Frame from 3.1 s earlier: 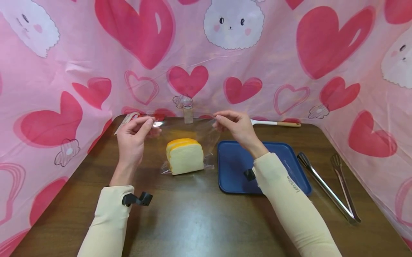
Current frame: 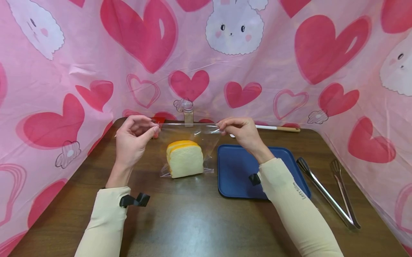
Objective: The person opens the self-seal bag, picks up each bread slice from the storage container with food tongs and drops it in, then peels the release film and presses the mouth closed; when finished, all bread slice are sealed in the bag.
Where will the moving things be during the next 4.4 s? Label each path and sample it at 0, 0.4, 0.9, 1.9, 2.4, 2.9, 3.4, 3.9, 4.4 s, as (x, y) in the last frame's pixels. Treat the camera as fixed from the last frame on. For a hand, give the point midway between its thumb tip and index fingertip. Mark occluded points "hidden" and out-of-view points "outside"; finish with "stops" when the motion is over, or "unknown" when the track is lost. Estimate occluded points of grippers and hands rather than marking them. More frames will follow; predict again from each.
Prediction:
left hand: (153, 125) (153, 123) (154, 123) (157, 128) (158, 128) (158, 128) (156, 128) (156, 129) (159, 132)
right hand: (221, 127) (222, 128) (201, 114) (163, 137) (179, 136) (200, 136) (215, 136) (222, 133) (212, 156)

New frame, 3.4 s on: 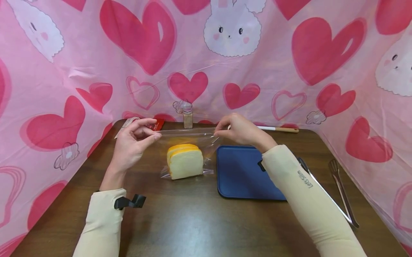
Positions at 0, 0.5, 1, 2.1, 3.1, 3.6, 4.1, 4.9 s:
clear self-seal bag with bread slices: (186, 152) (186, 152) (187, 152) (189, 155) (182, 159) (181, 165) (181, 169) (180, 169)
left hand: (156, 129) (155, 129) (158, 133) (162, 165) (155, 158) (157, 165) (157, 170) (157, 170)
right hand: (214, 136) (221, 133) (211, 157) (210, 159) (208, 165) (206, 173) (207, 177) (207, 177)

